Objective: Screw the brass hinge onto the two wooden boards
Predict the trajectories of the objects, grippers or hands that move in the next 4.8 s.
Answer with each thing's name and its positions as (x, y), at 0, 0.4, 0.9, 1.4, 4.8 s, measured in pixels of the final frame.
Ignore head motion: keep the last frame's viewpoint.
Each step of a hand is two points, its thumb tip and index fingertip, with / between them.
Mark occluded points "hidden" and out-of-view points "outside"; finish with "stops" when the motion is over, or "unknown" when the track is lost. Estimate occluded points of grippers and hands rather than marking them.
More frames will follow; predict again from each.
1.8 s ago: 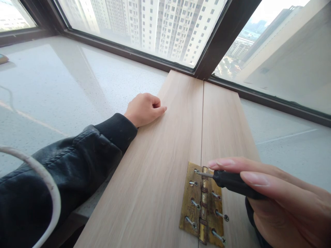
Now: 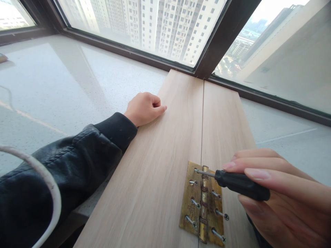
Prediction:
black-handled screwdriver: (234, 182) (237, 182) (241, 182) (236, 182) (228, 189)

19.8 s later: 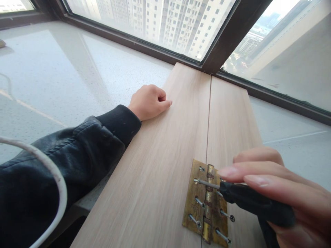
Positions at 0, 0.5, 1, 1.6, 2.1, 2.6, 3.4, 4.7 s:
black-handled screwdriver: (245, 197) (248, 197) (250, 201) (250, 199) (248, 205) (251, 205) (259, 202) (247, 205)
small silver screw: (197, 181) (197, 182) (198, 182) (197, 182) (199, 182) (204, 184) (212, 187) (207, 185)

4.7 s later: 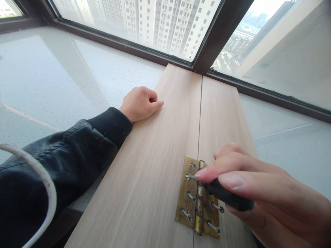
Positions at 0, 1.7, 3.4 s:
right hand: (236, 208)/(223, 183) (252, 208)/(223, 176) unknown

